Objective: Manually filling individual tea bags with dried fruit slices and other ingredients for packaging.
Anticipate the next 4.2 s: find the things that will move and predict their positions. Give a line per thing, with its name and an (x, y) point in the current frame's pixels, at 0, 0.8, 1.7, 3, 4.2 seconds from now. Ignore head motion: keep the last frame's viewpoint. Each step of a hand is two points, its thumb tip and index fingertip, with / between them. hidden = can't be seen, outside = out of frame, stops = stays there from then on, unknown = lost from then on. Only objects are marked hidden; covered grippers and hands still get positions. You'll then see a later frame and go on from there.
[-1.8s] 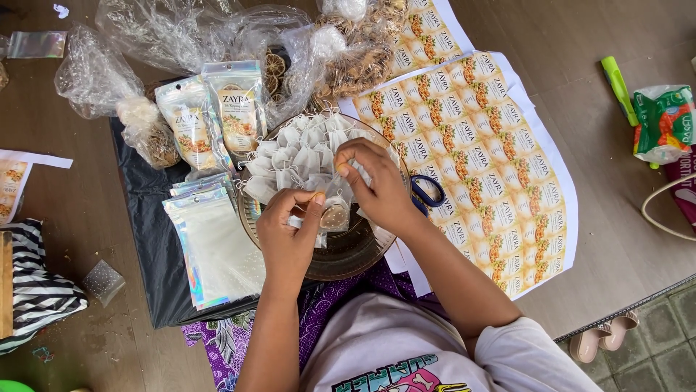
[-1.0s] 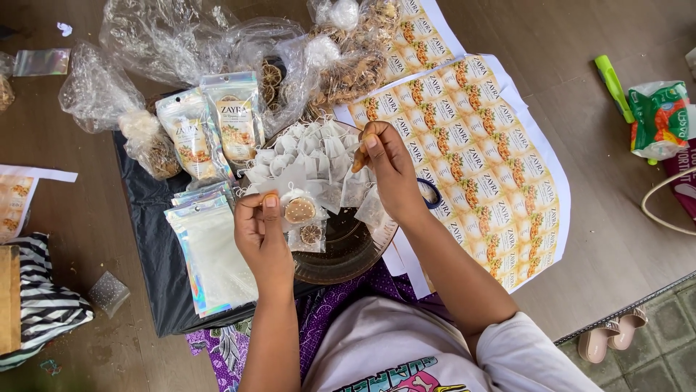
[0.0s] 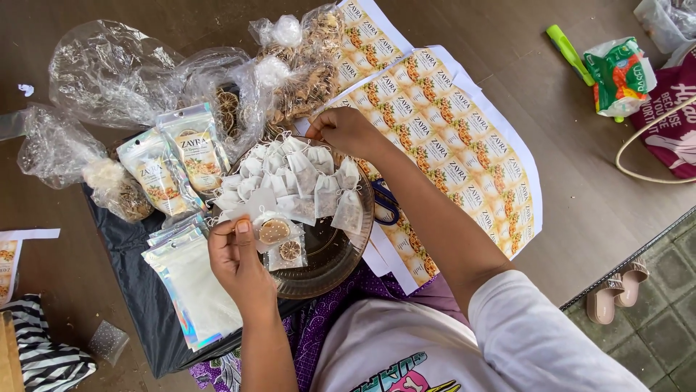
left hand: (242, 224)/(244, 224) (242, 223)/(246, 221) (246, 221)/(253, 218) (272, 217)/(269, 215) (270, 221)/(263, 216)
right hand: (323, 134)/(309, 137) (303, 136)/(290, 130) (280, 207)/(272, 187) (270, 216)/(270, 209) (269, 219)/(266, 210)

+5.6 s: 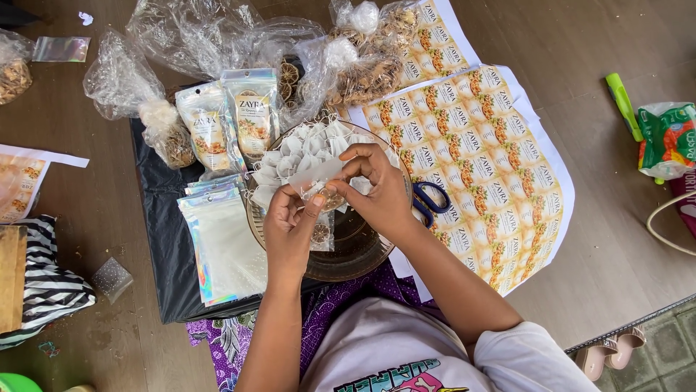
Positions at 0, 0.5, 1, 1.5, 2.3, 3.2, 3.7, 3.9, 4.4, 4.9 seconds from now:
left hand: (320, 195)/(313, 187) (310, 193)/(310, 189) (311, 199)/(308, 188) (307, 196)/(307, 182) (307, 192)/(309, 182) (317, 197)/(308, 182) (317, 198)/(307, 181) (313, 197)/(308, 184) (310, 198)/(307, 192) (305, 197)/(305, 188)
right hand: (331, 183)/(346, 159) (328, 193)/(330, 168) (329, 189)/(317, 180) (320, 203)/(319, 188) (326, 187)/(321, 189) (334, 189)/(319, 190) (332, 195)/(316, 185) (326, 197)/(318, 189) (329, 190)/(331, 167) (334, 190)/(335, 181)

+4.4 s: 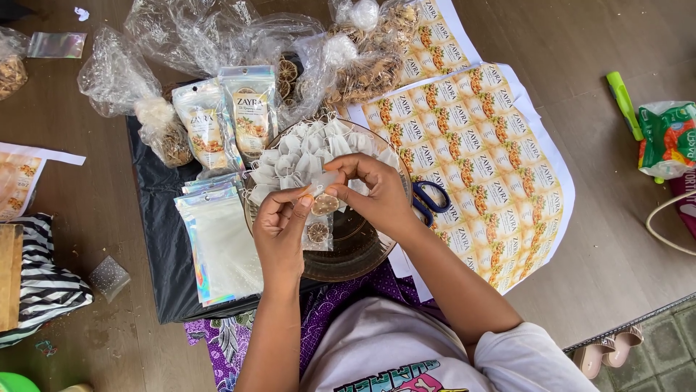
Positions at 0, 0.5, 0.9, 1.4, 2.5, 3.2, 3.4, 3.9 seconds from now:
left hand: (308, 197)/(305, 191) (303, 196)/(303, 186) (295, 197)/(302, 194) (290, 204)/(308, 205) (306, 195)/(316, 184) (315, 195)/(318, 179) (336, 210)/(319, 188) (342, 212)/(329, 191)
right hand: (328, 189)/(329, 166) (332, 189)/(334, 180) (332, 188)/(331, 185) (336, 186)/(334, 189) (322, 197)/(330, 185) (336, 177)/(342, 182) (332, 183)/(339, 186) (335, 182)/(346, 188)

